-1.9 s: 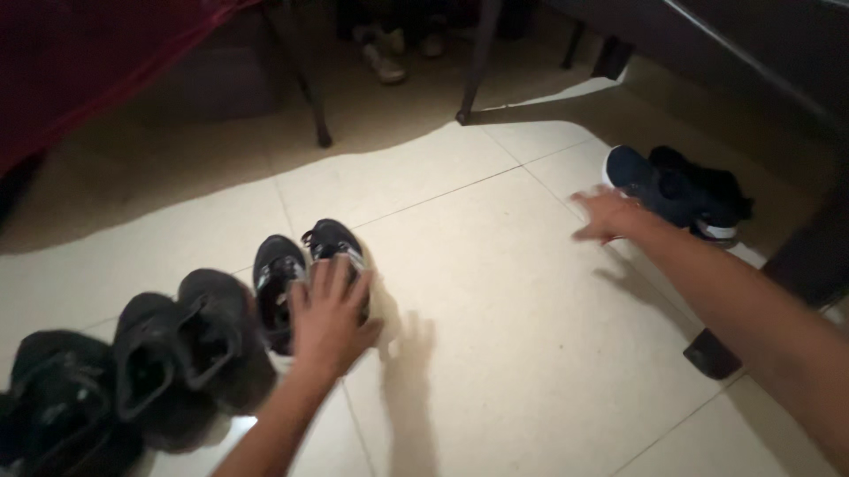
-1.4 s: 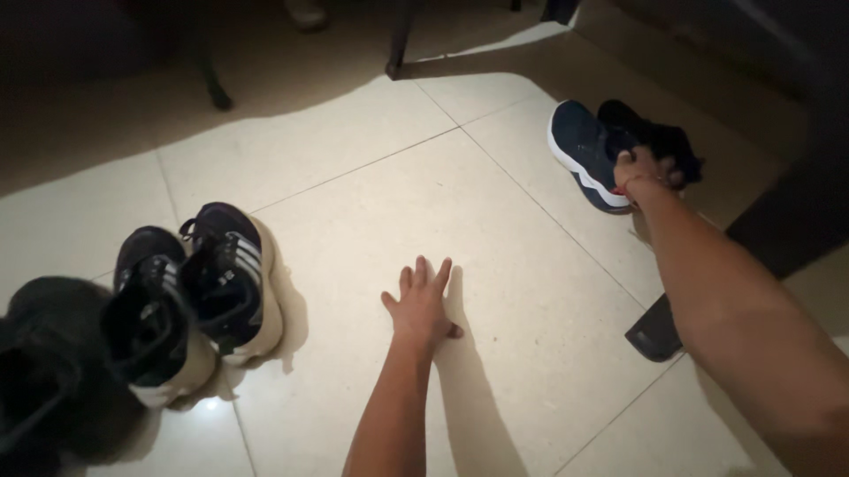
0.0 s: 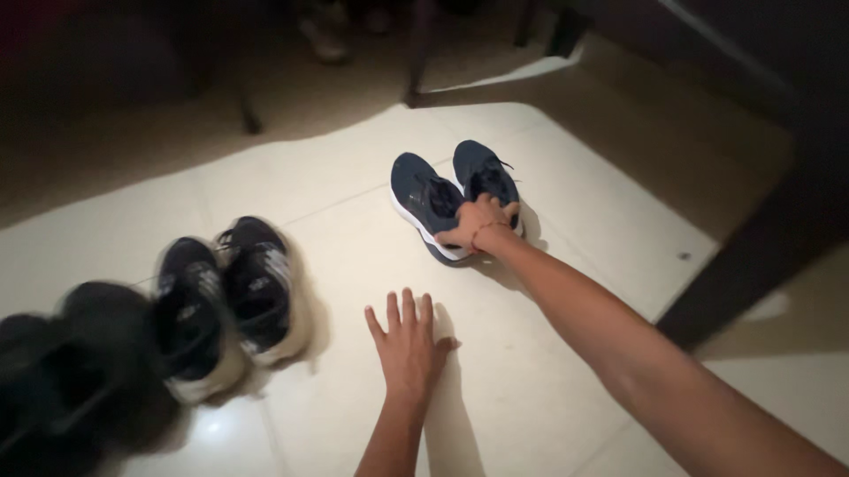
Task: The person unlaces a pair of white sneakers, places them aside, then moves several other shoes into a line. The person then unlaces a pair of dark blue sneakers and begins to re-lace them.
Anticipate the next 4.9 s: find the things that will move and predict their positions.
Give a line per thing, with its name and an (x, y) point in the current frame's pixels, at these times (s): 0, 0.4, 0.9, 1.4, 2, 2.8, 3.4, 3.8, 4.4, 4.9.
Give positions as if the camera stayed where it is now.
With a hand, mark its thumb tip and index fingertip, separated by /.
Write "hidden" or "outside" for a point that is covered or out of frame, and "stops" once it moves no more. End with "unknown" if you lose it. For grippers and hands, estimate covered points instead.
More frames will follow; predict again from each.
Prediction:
dark blue sneaker (left foot): (428, 205) (291, 262) (276, 268) (299, 301) outside outside stops
dark blue sneaker (right foot): (488, 187) (337, 245) (317, 253) (335, 281) outside outside outside outside outside outside
left hand: (444, 338)/(419, 288) (261, 346)/(223, 318) (218, 391)/(191, 329) outside/(79, 416) outside outside outside outside outside outside
right hand: (435, 243)/(460, 226) (297, 326)/(321, 291) (299, 326)/(309, 283) (328, 358)/(333, 326) outside outside outside/(221, 440) outside outside (298, 450)/(297, 439)

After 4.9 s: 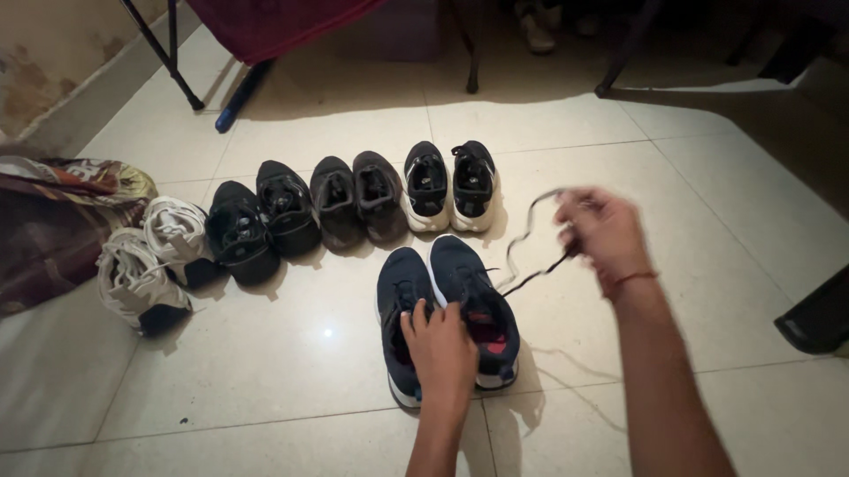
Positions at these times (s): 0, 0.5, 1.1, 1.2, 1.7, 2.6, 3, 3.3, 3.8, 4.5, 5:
dark blue sneaker (right foot): (476, 310) (475, 312) (482, 337) (482, 338) (492, 338) (487, 337) stops
dark shoelace: (537, 252) (631, 292) (591, 293) (591, 293) (568, 309) (584, 307) (560, 304) (543, 309) (571, 280) stops
left hand: (462, 326)/(457, 310) (469, 342)/(465, 317) (514, 331)/(487, 321) (506, 330)/(486, 316) (503, 354)/(497, 316) (500, 356)/(495, 315) (496, 357)/(491, 315) (493, 357)/(490, 312) (496, 360)/(492, 312) (500, 362)/(496, 313) (491, 351)/(495, 313)
right hand: (566, 201)/(562, 202) (679, 147)/(669, 145) (511, 322)/(507, 318) (512, 331)/(507, 327) (571, 270)/(585, 259) (636, 285)/(639, 288) (607, 226)/(606, 221) (564, 236)/(551, 242) (516, 306)/(512, 304) (509, 310)/(511, 300) (509, 311)/(502, 300)

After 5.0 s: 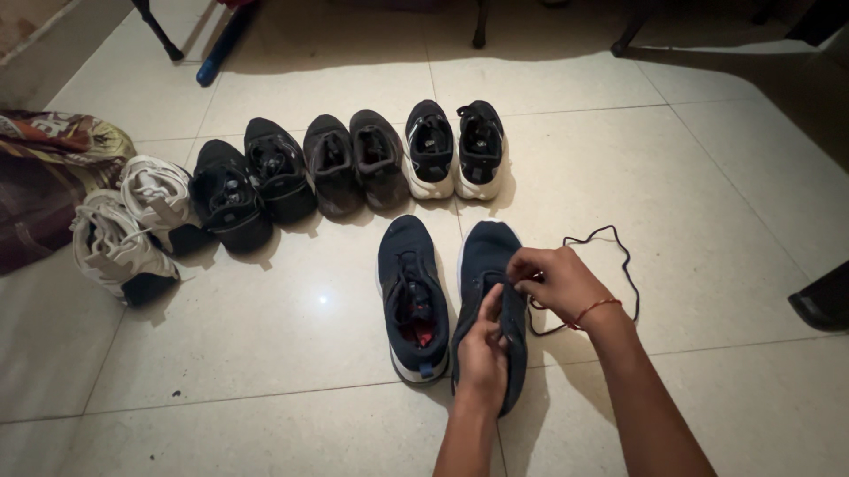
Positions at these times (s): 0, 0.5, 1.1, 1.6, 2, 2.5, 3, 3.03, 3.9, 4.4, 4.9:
dark blue sneaker (right foot): (491, 310) (501, 308) (496, 319) (502, 314) (504, 324) (505, 320) (504, 316) (502, 316) (507, 335) stops
left hand: (498, 326)/(503, 287) (510, 305)/(507, 287) (510, 292)/(513, 296) (495, 320)/(493, 319) (483, 294)/(482, 299) (493, 298)/(483, 284) (483, 299)/(482, 293) (481, 299)/(483, 295) (469, 302)/(472, 283) stops
right hand: (520, 285)/(512, 273) (523, 281)/(511, 255) (514, 298)/(514, 268) (516, 288)/(513, 269) (496, 296)/(486, 287) (510, 266)/(506, 261) (407, 332)/(396, 327) (417, 318)/(407, 312) (494, 298)/(496, 286) (490, 297)/(495, 290) (488, 295)/(495, 291)

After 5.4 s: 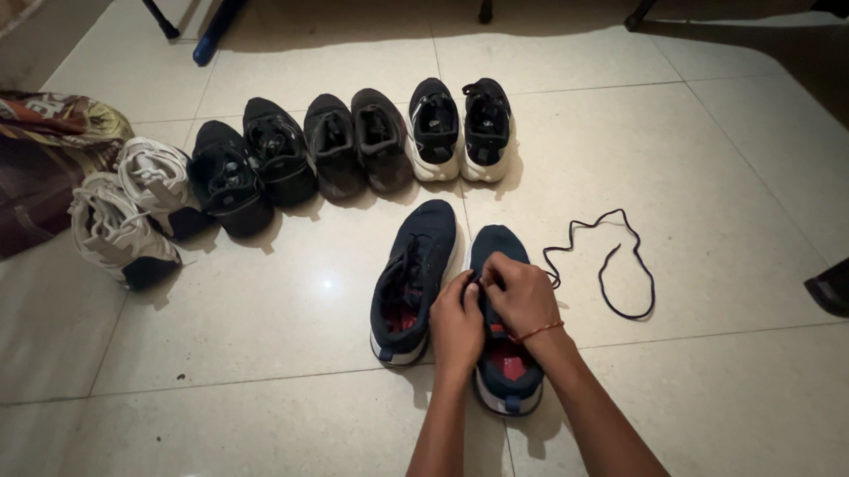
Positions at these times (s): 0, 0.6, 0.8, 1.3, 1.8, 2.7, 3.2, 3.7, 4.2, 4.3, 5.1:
dark blue sneaker (right foot): (504, 319) (503, 319) (502, 322) (504, 322) (504, 326) (509, 322) (509, 322) (496, 305) (495, 304) (500, 303) (510, 312)
dark shoelace: (608, 252) (604, 250) (603, 251) (604, 251) (605, 254) (608, 250) (608, 251) (603, 250) (604, 255) (605, 254) (553, 261)
left hand: (471, 283)/(470, 270) (473, 283)/(470, 271) (471, 283)/(468, 271) (477, 284)/(473, 273) (468, 278)/(474, 282) (472, 278)/(479, 274) (482, 273)/(481, 268) (467, 256)/(469, 256) (503, 287)/(467, 258) (505, 298)/(475, 260) (490, 321)/(485, 275)
right hand: (486, 278)/(492, 272) (489, 275)/(510, 277) (489, 276)/(513, 281) (494, 279)/(521, 279) (494, 281)/(517, 286) (498, 277)/(518, 273) (497, 279)/(506, 271) (488, 268)/(481, 252) (490, 260)/(483, 256) (492, 258)/(484, 254) (495, 48)/(489, 56)

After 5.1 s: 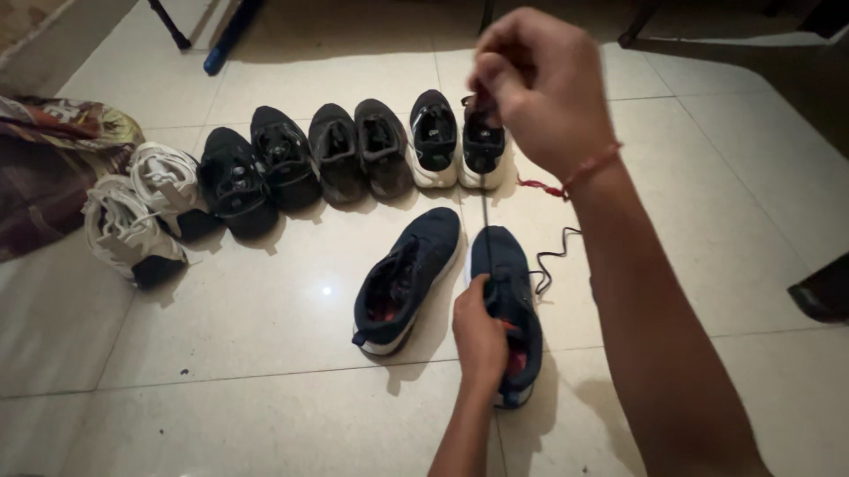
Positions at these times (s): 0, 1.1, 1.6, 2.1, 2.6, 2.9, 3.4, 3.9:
dark shoelace: (544, 262) (588, 253) (592, 250) (597, 255) stops
left hand: (487, 323)/(483, 279) (519, 292)/(501, 286) (507, 297)/(503, 286) (508, 296)/(503, 285) (510, 297)/(503, 283) (508, 296)/(507, 286) (513, 302)/(511, 293) (511, 311)/(503, 300)
right hand: (490, 69)/(484, 76) (562, 287)/(544, 285) (550, 283)/(543, 277) (532, 298)/(529, 293) (532, 299)/(536, 295) (529, 295)/(537, 290) (524, 300)/(538, 280) (522, 305)/(548, 271)

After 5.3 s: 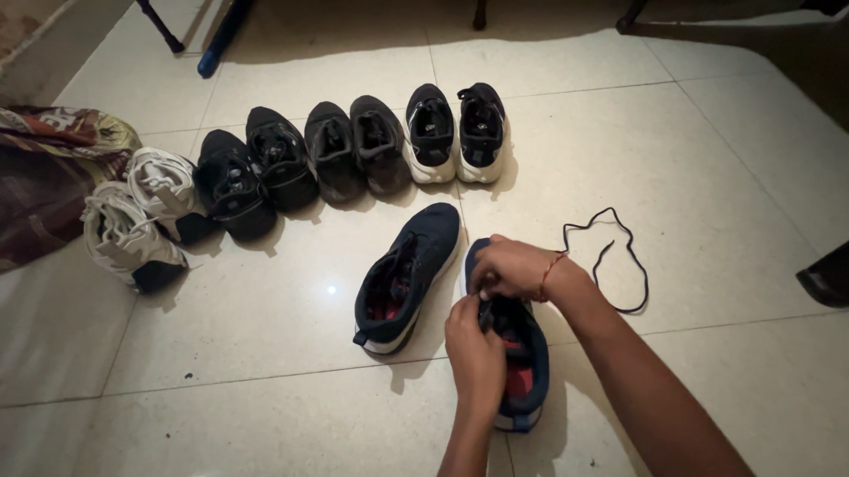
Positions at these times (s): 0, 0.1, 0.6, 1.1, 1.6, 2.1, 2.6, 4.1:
dark blue sneaker (right foot): (508, 335) (507, 333) (514, 321) (504, 301) (501, 303) (500, 307) (506, 305) (497, 294)
dark shoelace: (600, 249) (601, 247) (593, 251) (582, 244) (595, 251) (591, 257) (533, 259) (568, 266)
left hand: (483, 328)/(474, 294) (481, 329)/(477, 294) (486, 319)/(490, 282) (481, 293)/(485, 271) (480, 292)/(483, 266) (478, 291)/(485, 272) (478, 294)/(485, 275) (481, 292)/(482, 284)
right hand: (491, 293)/(480, 291) (491, 283)/(487, 279) (523, 220)/(522, 222) (595, 187)/(596, 193) (513, 236)/(508, 222) (481, 259)/(489, 257) (514, 187)/(514, 190) (484, 278)/(478, 274)

